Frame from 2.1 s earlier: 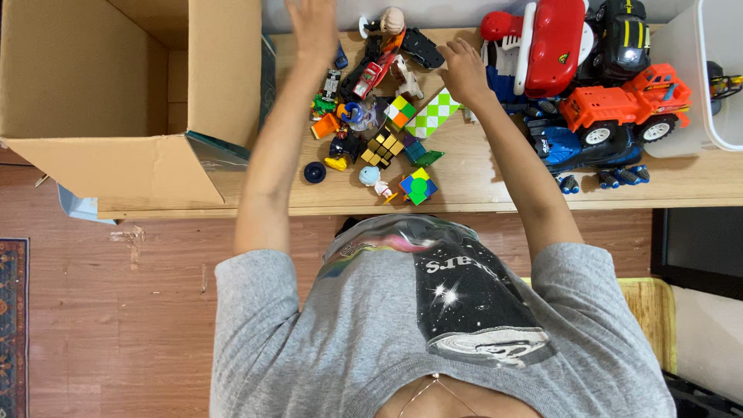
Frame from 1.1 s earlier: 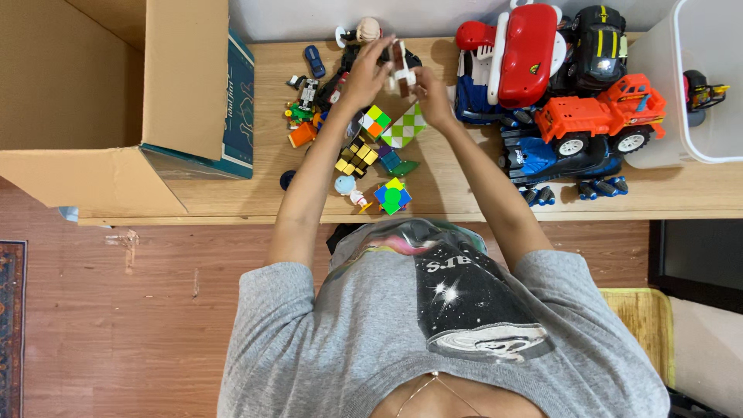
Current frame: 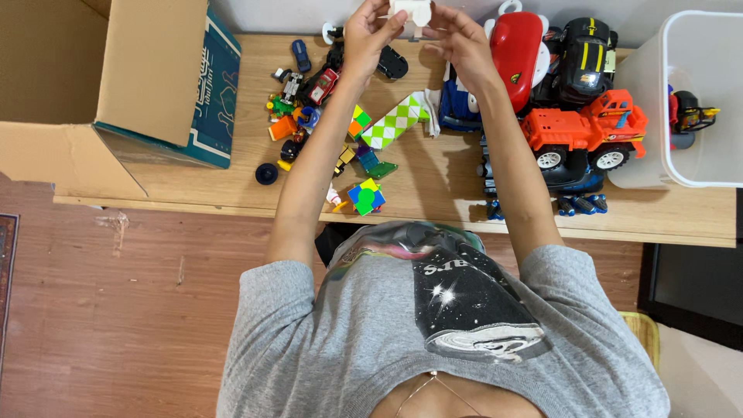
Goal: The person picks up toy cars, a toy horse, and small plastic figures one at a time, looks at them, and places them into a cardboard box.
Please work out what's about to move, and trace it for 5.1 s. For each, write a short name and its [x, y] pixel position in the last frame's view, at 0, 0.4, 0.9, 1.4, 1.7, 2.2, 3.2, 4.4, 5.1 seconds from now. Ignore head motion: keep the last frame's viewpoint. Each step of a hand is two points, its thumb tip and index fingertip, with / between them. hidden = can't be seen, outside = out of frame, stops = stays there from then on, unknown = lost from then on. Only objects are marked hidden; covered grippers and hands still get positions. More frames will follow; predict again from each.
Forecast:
white toy horse with brown mane: [411, 13] [415, 19] [427, 17] [427, 8] outside outside outside outside [176, 114]
left hand: [402, 16]/outside [387, 17]/[397, 6] [408, 29]/[408, 1] [418, 45]/outside [412, 43]/outside [426, 46]/outside [414, 25]/outside outside unknown
right hand: [443, 35]/[435, 8] [442, 21]/[426, 9] [456, 17]/[429, 10] [456, 16]/[424, 15] [440, 11]/outside [435, 8]/outside [425, 12]/outside outside [172, 40]/[165, 31]

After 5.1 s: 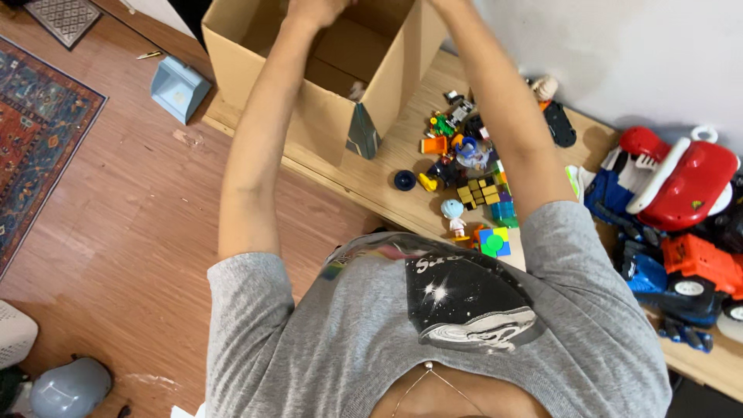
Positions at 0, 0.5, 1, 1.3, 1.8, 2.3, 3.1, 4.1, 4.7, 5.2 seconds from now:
small red and white toy car: [532, 127] [532, 127] [532, 127] [528, 117] [605, 105] outside outside [708, 28] outside outside

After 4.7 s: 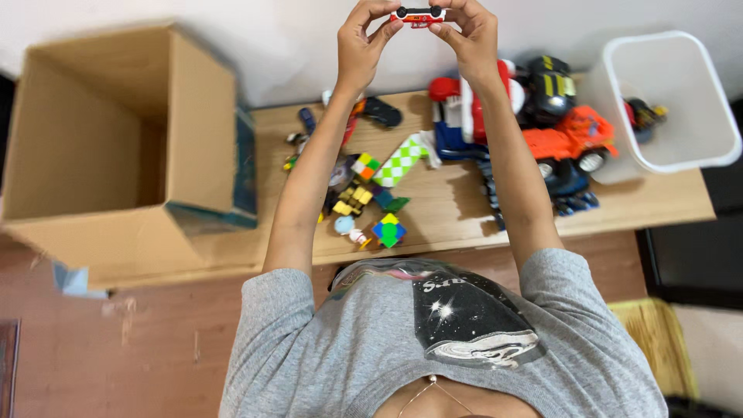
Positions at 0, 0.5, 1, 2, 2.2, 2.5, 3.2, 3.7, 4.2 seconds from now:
small red and white toy car: [418, 17] [609, 63] [668, 128] hidden hidden hidden hidden hidden hidden
light blue toy sports car with black underside: [381, 113] [381, 113] [381, 113] [381, 113] [381, 113] [381, 113] [369, 99] [337, 61] [313, 47]
left hand: [400, 25]/[397, 8] [583, 63]/[590, 48] [651, 121]/[661, 111] [486, 76]/[476, 61] [399, 70]/[385, 51] [326, 92]/[310, 66] [334, 107]/[326, 88] [334, 84]/[321, 28] [325, 70]/[311, 34]
right hand: [431, 27]/[435, 6] [610, 78]/[627, 62] [663, 145]/[679, 136] unknown

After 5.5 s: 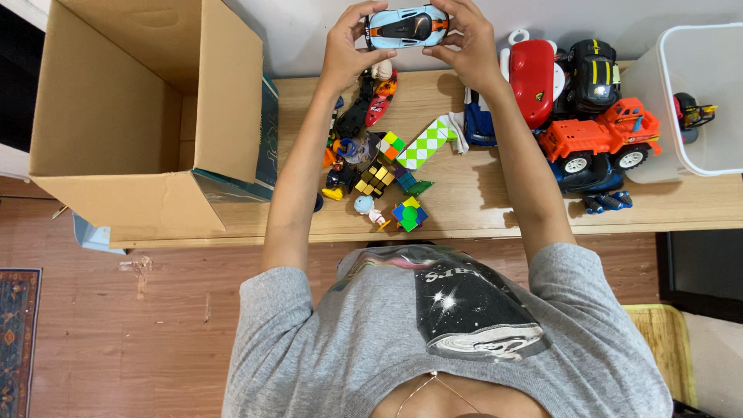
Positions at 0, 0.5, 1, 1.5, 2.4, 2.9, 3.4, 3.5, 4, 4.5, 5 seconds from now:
light blue toy sports car with black underside: [407, 28] [405, 33] [405, 27] [402, 30] [411, 20] [419, 47] [421, 55] [421, 60] [415, 70] [421, 56] [439, 51]
left hand: [394, 53]/[386, 5] [384, 61]/[380, 11] [388, 51]/[378, 9] [368, 15]/[368, 40] [371, 11]/[384, 39] [392, 59]/[412, 89] [395, 69]/[418, 84] [390, 59]/[410, 64] [400, 67]/[400, 44] [390, 62]/[391, 38] [407, 58]/[406, 31]
right hand: [426, 51]/[430, 1] [425, 54]/[428, 7] [426, 42]/[430, 5] [429, 20]/[430, 33] [437, 13]/[434, 20] [413, 74]/[424, 26] [415, 75]/[425, 34] [415, 80]/[426, 37] [416, 94]/[427, 42] [426, 81]/[450, 32] [442, 75]/[466, 33]

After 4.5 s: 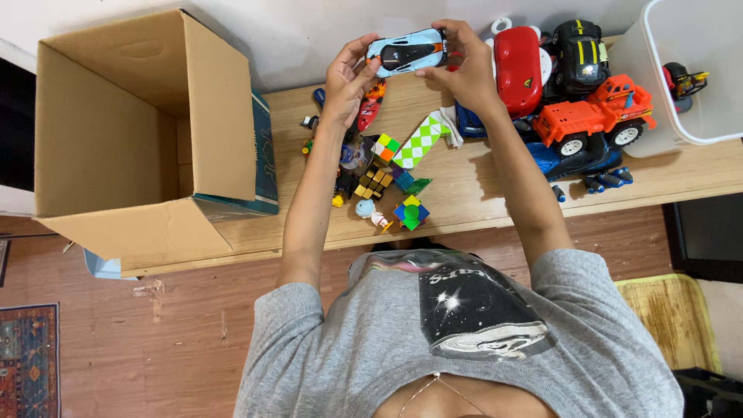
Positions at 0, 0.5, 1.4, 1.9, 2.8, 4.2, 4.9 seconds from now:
light blue toy sports car with black underside: [407, 53] [429, 43] [674, 54] outside [720, 99] [700, 83] [700, 83]
left hand: [378, 62]/[376, 37] [395, 54]/[390, 28] [572, 66]/[578, 41] [654, 96]/[682, 55] [642, 105]/[671, 87] [464, 47]/[463, 14] [357, 73]/[339, 48]
right hand: [416, 75]/[435, 23] [432, 67]/[451, 21] [602, 92]/[647, 59] [688, 105]/outside [670, 125]/[689, 112] [495, 35]/[513, 8] [377, 67]/[386, 33]

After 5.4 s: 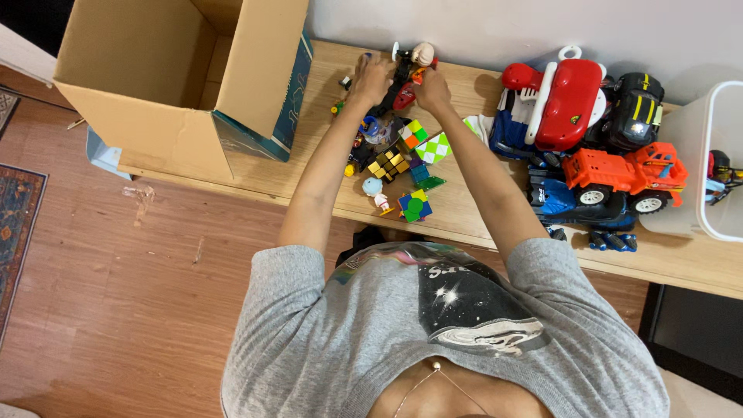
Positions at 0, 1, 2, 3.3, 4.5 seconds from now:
red and orange miniature surfboard: [410, 91] [451, 49] [426, 15] [424, 19] [424, 20]
left hand: [391, 82]/[394, 63] [419, 69]/[417, 53] outside outside outside
right hand: [410, 85]/[423, 77] [437, 73]/[438, 68] [453, 51]/[450, 47] [456, 47]/[452, 45] [451, 58]/[460, 42]

